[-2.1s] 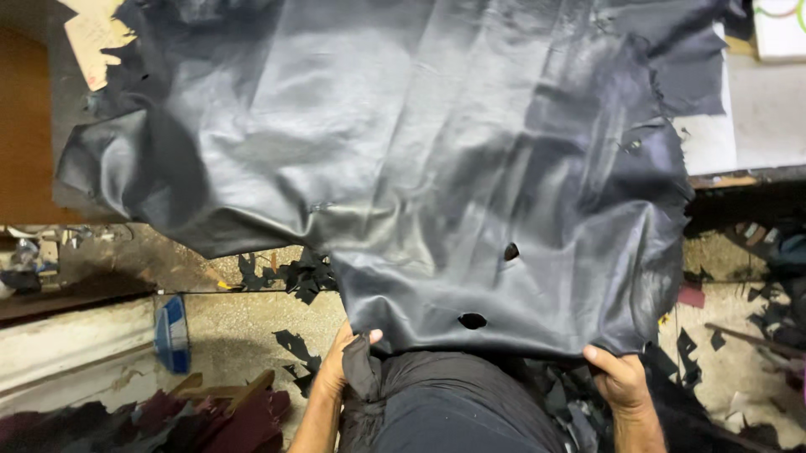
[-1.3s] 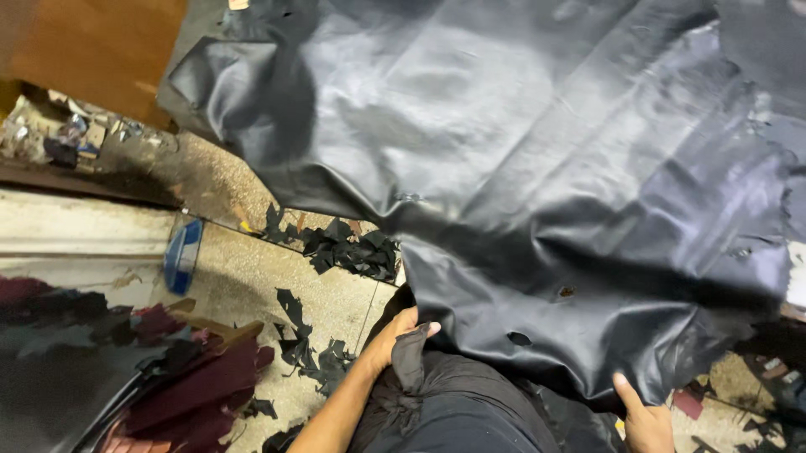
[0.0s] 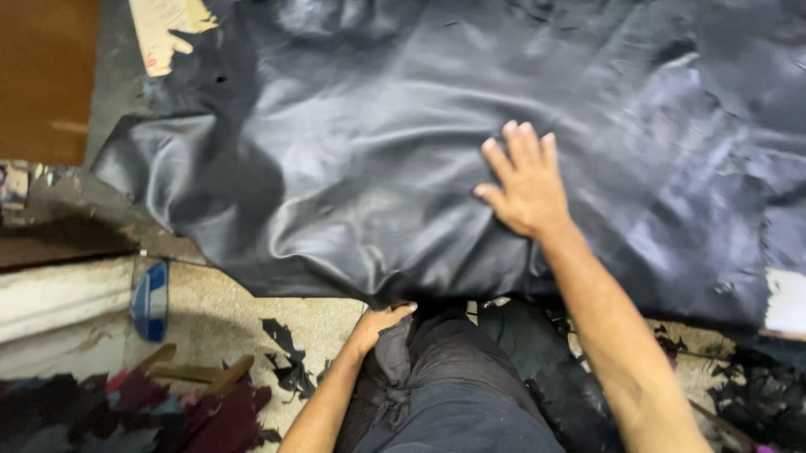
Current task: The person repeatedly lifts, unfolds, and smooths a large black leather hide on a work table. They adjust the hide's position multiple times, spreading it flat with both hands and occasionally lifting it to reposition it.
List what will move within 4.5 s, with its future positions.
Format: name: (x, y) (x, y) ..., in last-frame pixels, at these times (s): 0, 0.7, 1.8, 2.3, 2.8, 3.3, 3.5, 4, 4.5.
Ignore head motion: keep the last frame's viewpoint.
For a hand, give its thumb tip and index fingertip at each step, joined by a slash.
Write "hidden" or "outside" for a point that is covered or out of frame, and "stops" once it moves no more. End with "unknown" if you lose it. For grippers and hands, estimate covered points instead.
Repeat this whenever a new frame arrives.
black leather hide with two holes: (435, 157) (436, 176) (463, 374) (461, 434) outside outside outside hidden hidden
large black leather hide: hidden hidden (524, 181) (524, 181) (524, 181) (524, 181) (524, 181) (524, 181) (502, 181)
left hand: (421, 302)/(417, 299) (389, 353)/(392, 349) (485, 374)/(477, 368) outside outside outside (446, 398)/(456, 377) (424, 346)/(435, 335) (425, 275)/(432, 259)
right hand: (477, 193)/(489, 143) (488, 231)/(492, 165) outside outside outside outside outside outside (528, 312)/(529, 300)

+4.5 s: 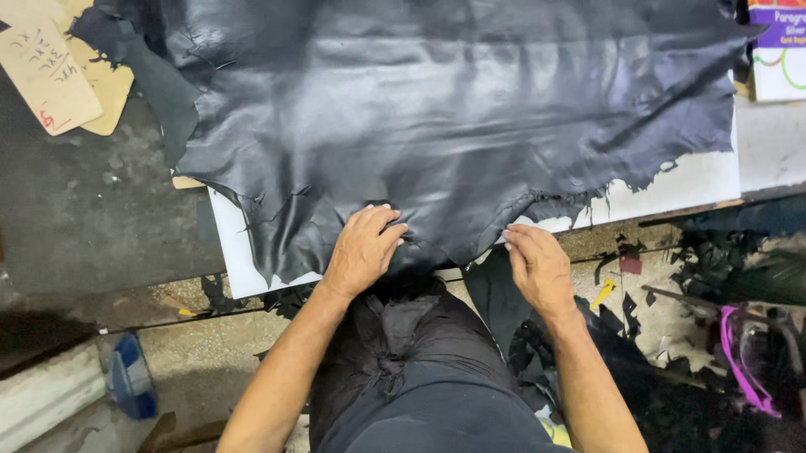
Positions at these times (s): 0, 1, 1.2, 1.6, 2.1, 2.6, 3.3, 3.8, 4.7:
large black leather hide: (447, 126) (459, 137) (460, 127) (459, 99) (446, 93) (447, 112) (432, 116) (444, 131) (445, 222)
left hand: (401, 244)/(404, 225) (365, 309)/(353, 320) (372, 314)/(363, 315) (481, 225)/(467, 178) (348, 34)/outside (351, 67)/(318, 16) (233, 294)/(221, 292) (270, 272)/(223, 252) (238, 366)/(245, 351)
right hand: (508, 246)/(506, 235) (518, 298)/(509, 293) (497, 293)/(486, 284) (476, 196)/(473, 154) (545, 57)/(570, 9) (558, 84)/(586, 42) (647, 210)/(658, 202) (580, 251)/(576, 233) (644, 327)/(644, 296)

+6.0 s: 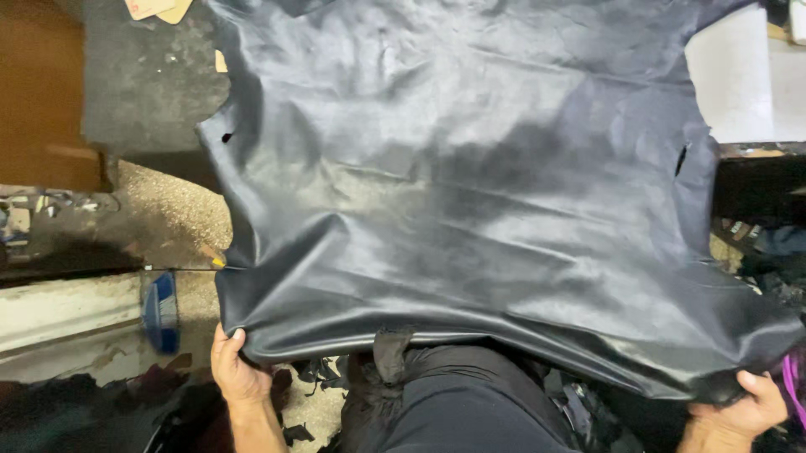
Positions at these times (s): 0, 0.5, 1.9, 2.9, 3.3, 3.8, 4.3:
large black leather hide: (466, 182) (462, 188) (464, 116) (470, 76) (471, 75) (453, 64) (463, 55)
left hand: (239, 334)/(241, 309) (228, 346)/(232, 313) (284, 218)/(265, 207) outside outside outside outside
right hand: (740, 375)/(743, 334) (748, 373)/(750, 334) (697, 226)/(708, 212) outside outside outside outside

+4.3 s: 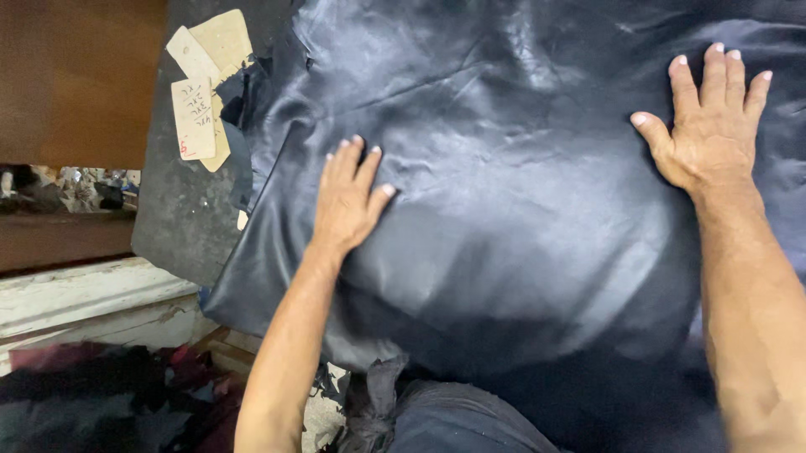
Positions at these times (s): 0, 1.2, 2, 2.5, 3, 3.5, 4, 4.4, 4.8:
large black leather hide: (516, 201) (486, 215) (505, 217) (472, 313) (490, 348) (475, 345) (479, 360) (477, 380) (481, 358)
left hand: (391, 181)/(362, 135) (220, 301)/(198, 283) (336, 352)/(336, 341) (270, 405)/(277, 384) outside/(243, 428) outside/(222, 448) outside/(201, 444) outside outside
right hand: (628, 114)/(681, 57) outside outside outside outside outside outside outside outside

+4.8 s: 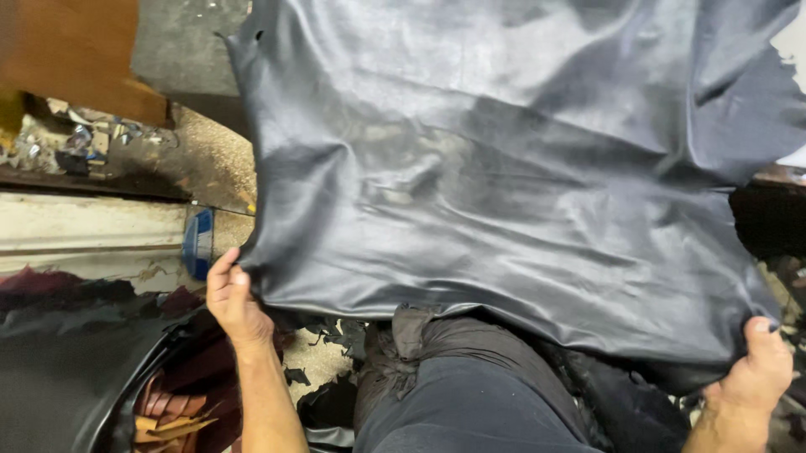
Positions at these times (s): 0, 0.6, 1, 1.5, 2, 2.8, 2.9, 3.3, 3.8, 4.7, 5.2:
large black leather hide: (491, 157) (466, 141) (473, 120) (491, 47) (502, 55) (487, 55) (484, 55) (491, 57) (481, 57) (502, 45) (500, 73)
left hand: (244, 271)/(232, 252) (265, 292)/(244, 278) (305, 267)/(291, 255) (435, 153)/(441, 122) (483, 30)/outside outside outside outside (481, 55)/outside (288, 102)/(247, 71) (272, 150)/(269, 146)
right hand: (752, 319)/(740, 316) (611, 317)/(634, 315) (604, 305)/(631, 303) (485, 156)/(499, 124) (582, 51)/(627, 9) (577, 63)/(624, 31) (577, 64)/(623, 31) (571, 63)/(618, 26) (565, 45)/(618, 10) (752, 170)/(805, 187) (688, 208)/(692, 198)

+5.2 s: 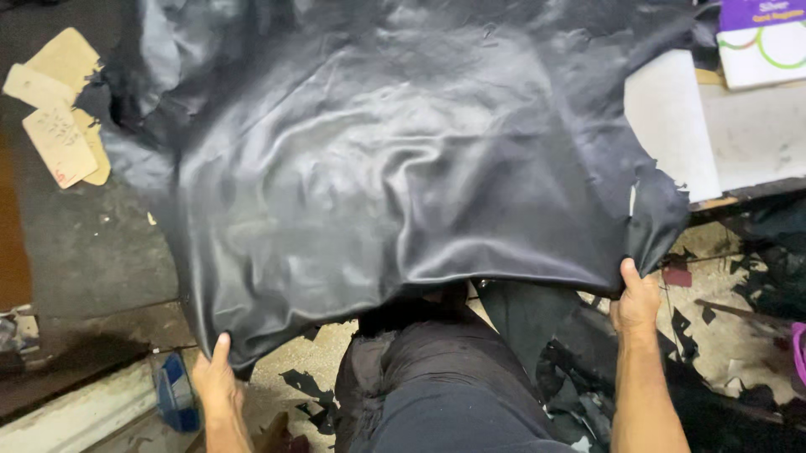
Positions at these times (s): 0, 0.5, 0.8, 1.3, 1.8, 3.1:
large black leather hide: (416, 164) (419, 202) (417, 209) (411, 246) (383, 143) (373, 152)
left hand: (224, 327)/(218, 320) (241, 388)/(242, 377) (199, 430)/(194, 406) (1, 282)/outside (404, 228)/(382, 177) (238, 105)/(230, 102)
right hand: (626, 253)/(625, 237) (616, 304)/(608, 292) (677, 285)/(670, 256) (720, 65)/(715, 54) (385, 232)/(384, 185) (538, 125)/(571, 88)

